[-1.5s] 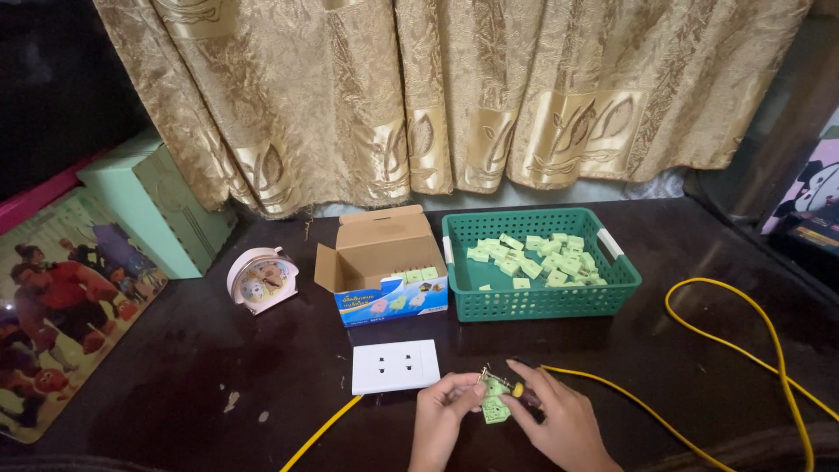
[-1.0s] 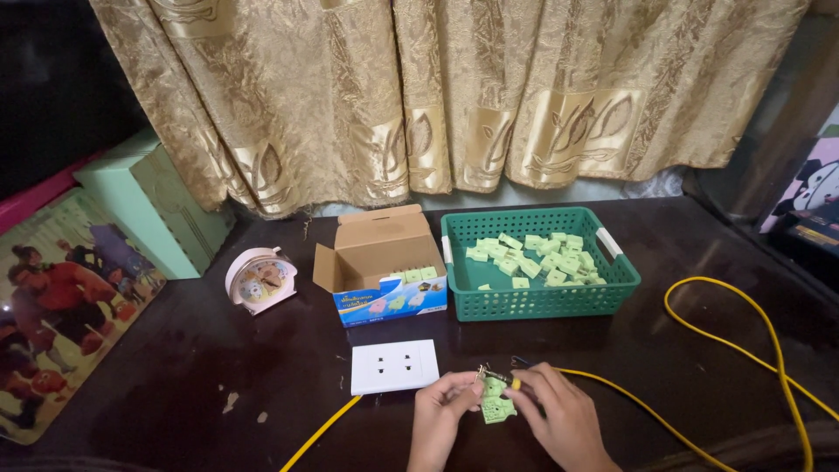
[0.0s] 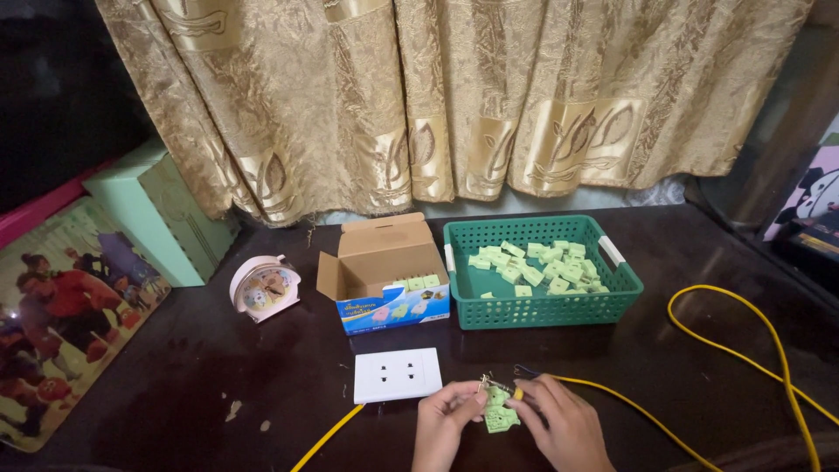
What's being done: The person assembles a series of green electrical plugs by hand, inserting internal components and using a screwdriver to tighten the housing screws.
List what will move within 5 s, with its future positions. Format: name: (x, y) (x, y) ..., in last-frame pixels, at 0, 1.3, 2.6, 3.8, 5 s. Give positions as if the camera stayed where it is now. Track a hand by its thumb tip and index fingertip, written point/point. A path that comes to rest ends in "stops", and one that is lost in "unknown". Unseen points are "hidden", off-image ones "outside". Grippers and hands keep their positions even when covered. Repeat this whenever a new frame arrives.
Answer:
yellow and maroon screwdriver: (518, 393) (520, 401) (538, 388) (536, 388) (511, 408)
metal plug pin: (485, 382) (486, 385) (484, 402) (481, 417) hidden
left hand: (484, 395)/(488, 389) (487, 397)/(492, 392) (483, 410)/(487, 403) (456, 432)/(490, 410) (463, 395)/(464, 402)
right hand: (510, 402)/(516, 386) (510, 411)/(522, 394) (530, 391)/(532, 387) (529, 392)/(533, 392) (504, 418)/(515, 402)

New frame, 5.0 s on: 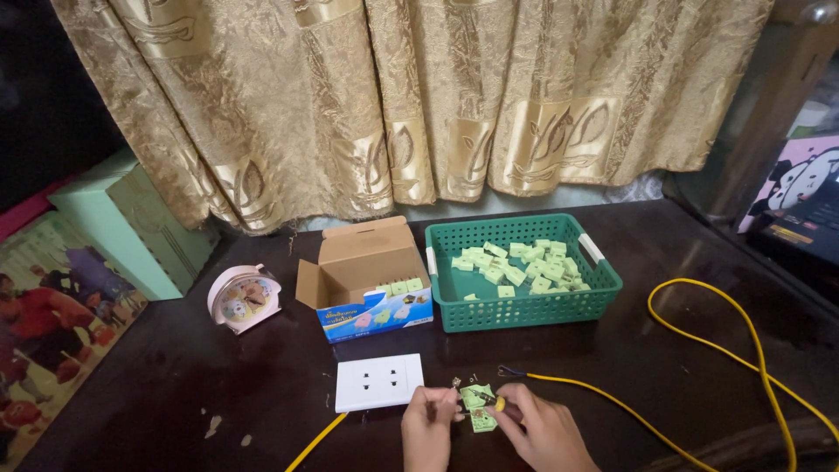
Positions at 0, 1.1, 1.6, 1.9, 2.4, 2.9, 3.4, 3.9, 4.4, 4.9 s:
left hand: (451, 394)/(453, 401) (464, 398)/(464, 394) stops
right hand: (492, 415)/(503, 398) (487, 412)/(491, 373) (493, 399)/(500, 388) (488, 409)/(496, 380) (491, 403)/(500, 388) (491, 412)/(499, 387) (495, 396)/(494, 374) (491, 411)/(510, 400) (498, 400)/(492, 373) (492, 404)/(502, 395)

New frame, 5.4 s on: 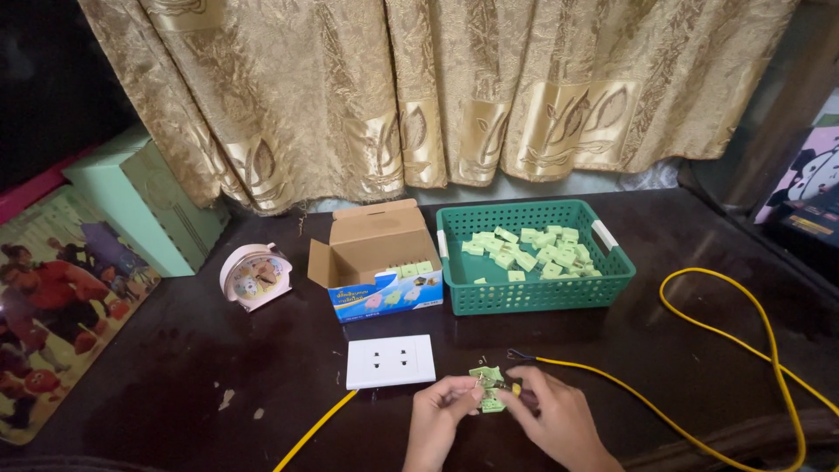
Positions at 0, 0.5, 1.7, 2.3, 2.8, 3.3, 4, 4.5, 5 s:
yellow and maroon screwdriver: (515, 389) (516, 393) (529, 373) (528, 375) (559, 391) stops
green plug housing half: (485, 376) (485, 376) (485, 376) (485, 376) (474, 380) (488, 393) (476, 399) (485, 399) (487, 397)
metal plug pin: (478, 382) (479, 383) (479, 403) hidden hidden hidden (459, 405) (462, 405) (465, 404)
left hand: (482, 390)/(484, 385) (481, 392)/(483, 388) (468, 415)/(489, 405) (483, 412)/(480, 419) (480, 411)/(476, 410) (473, 410)/(473, 403) (487, 419)/(454, 368) (461, 394)/(450, 371) (451, 387)/(448, 374)
right hand: (502, 397)/(513, 378) (505, 400)/(515, 392) (519, 379)/(531, 370) (513, 377)/(519, 362) (472, 380)/(473, 378) (487, 403)/(491, 400) (477, 409)/(467, 399) (477, 410)/(470, 391) (483, 415)/(472, 394)

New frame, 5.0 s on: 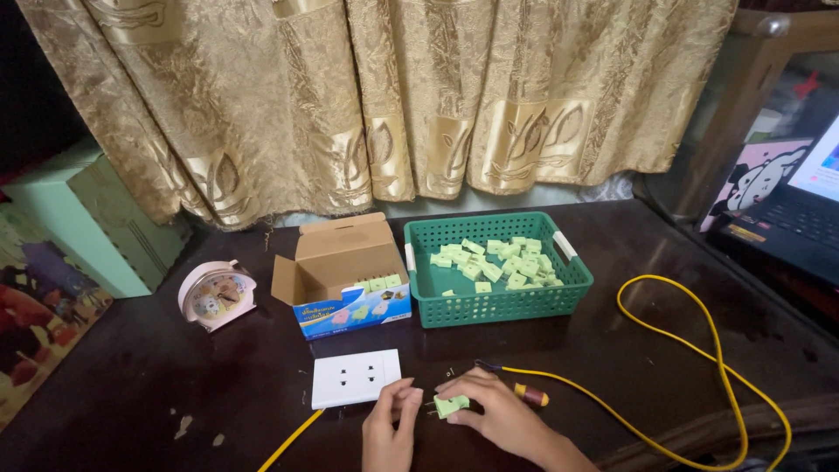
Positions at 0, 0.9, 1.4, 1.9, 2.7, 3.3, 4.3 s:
green plug housing half: (451, 404) (448, 403) (450, 402) (446, 400) (462, 382) (467, 381) (434, 387)
green plug housing half: (451, 409) (448, 408) (450, 409) (445, 407) (461, 386) (466, 385) (434, 391)
metal plug pin: (429, 404) (429, 397) (431, 401) (427, 396) (451, 369) (456, 365) (432, 369)
metal plug pin: (430, 412) (429, 407) (432, 410) (427, 405) (445, 372) (451, 367) (424, 371)
left hand: (417, 395)/(414, 383) (414, 395)/(416, 387) (414, 395)/(417, 387) (413, 395)/(417, 391) (438, 401)/(428, 374) (449, 395)/(434, 375) (428, 394)/(430, 398)
right hand: (447, 422)/(437, 401) (439, 420)/(443, 407) (443, 417)/(440, 400) (441, 414)/(441, 397) (465, 394)/(461, 365) (466, 390)/(469, 363) (442, 391)/(439, 374)

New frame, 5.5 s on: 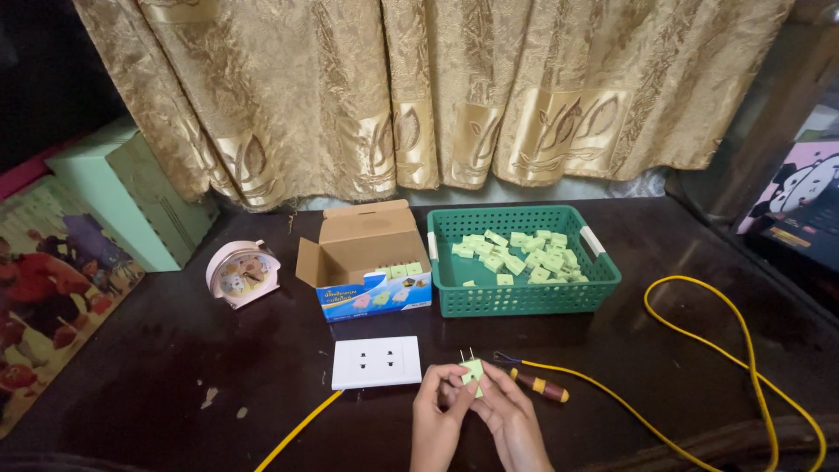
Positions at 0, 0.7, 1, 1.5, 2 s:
green plug housing half: (472, 372) (471, 378) (485, 366) (472, 360) (455, 363)
green plug housing half: (472, 376) (472, 382) (485, 370) (472, 364) (454, 367)
metal plug pin: (471, 353) (468, 356) (493, 348) (478, 342) (453, 342)
metal plug pin: (461, 355) (459, 358) (482, 347) (470, 343) (445, 344)
left hand: (474, 386)/(467, 376) (467, 382)/(465, 379) (489, 393)/(486, 363) (474, 372)/(475, 360) (452, 373)/(458, 364)
right hand: (481, 381)/(474, 362) (480, 384)/(468, 367) (494, 382)/(486, 365) (476, 396)/(479, 362) (476, 364)/(487, 358)

